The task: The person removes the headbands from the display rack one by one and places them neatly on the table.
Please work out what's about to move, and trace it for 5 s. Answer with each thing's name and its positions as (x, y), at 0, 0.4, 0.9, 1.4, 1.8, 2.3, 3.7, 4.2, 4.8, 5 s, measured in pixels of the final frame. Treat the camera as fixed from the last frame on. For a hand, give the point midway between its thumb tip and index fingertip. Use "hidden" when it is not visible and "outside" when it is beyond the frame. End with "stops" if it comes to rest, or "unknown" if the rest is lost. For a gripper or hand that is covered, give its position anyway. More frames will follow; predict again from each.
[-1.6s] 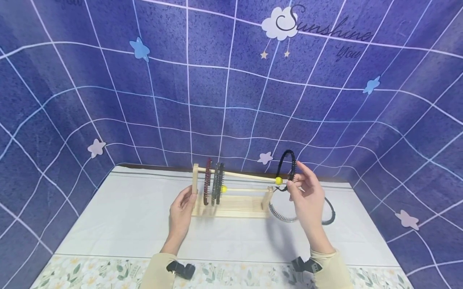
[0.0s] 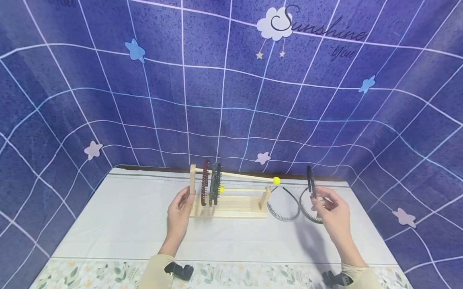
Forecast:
black toothed headband: (312, 185) (322, 188) (335, 192) (342, 197) (347, 200) (349, 203) (351, 211) stops
right hand: (309, 195) (323, 199) (335, 201) (342, 207) (347, 211) (351, 215) (357, 224) (360, 222) (358, 216) (354, 209)

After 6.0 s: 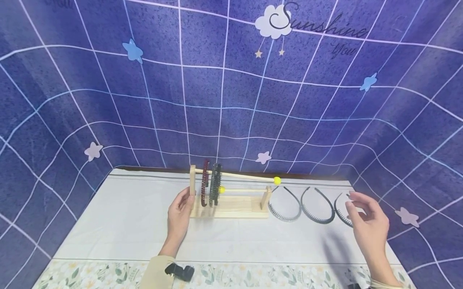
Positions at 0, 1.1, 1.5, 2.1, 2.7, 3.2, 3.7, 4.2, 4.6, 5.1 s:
right hand: (346, 198) (283, 200) (264, 198) (244, 192) (226, 187) (219, 182) stops

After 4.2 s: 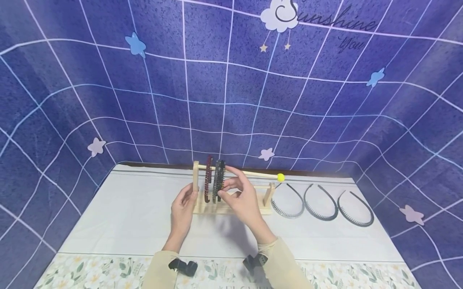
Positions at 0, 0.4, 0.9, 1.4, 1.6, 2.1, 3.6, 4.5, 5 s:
black toothed headband: (221, 180) (222, 179) (225, 179) (230, 177) (232, 176) (237, 173) (266, 168) (284, 169) (291, 172)
right hand: (217, 180) (217, 180) (219, 180) (225, 178) (228, 177) (236, 174) (267, 169) (286, 170) (292, 174)

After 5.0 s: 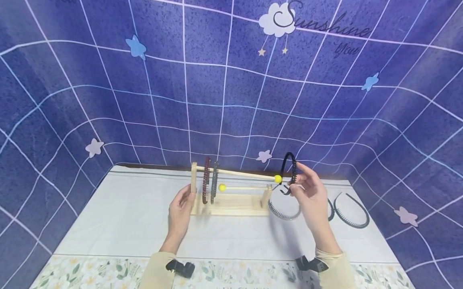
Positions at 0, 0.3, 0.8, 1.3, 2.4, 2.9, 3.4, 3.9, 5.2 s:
black toothed headband: (288, 173) (292, 177) (295, 185) (295, 193) (297, 212) (291, 222) (286, 241) (291, 243) (294, 245)
right hand: (289, 175) (292, 180) (295, 191) (298, 199) (297, 223) (296, 235) (294, 257) (298, 260) (300, 266)

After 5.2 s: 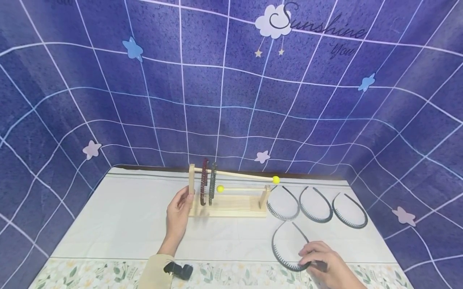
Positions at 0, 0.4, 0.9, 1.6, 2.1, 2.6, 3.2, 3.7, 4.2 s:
right hand: (298, 267) (299, 261) (291, 252) (271, 225) (244, 218) (231, 207) (221, 195) (213, 191) (208, 189)

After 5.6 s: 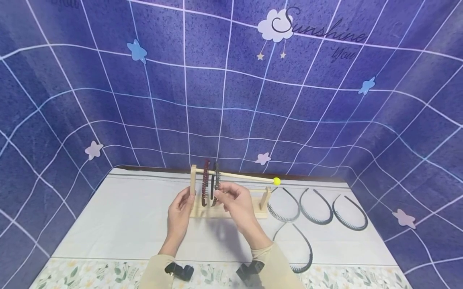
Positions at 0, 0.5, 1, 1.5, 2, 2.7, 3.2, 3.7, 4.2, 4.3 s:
dark gray toothed headband: (216, 183) (219, 179) (221, 174) (228, 171) (237, 170) (253, 169) (264, 168) (274, 168) (284, 170) (285, 170)
right hand: (210, 191) (216, 189) (220, 187) (228, 185) (237, 184) (252, 181) (263, 181) (274, 181) (283, 183) (285, 183)

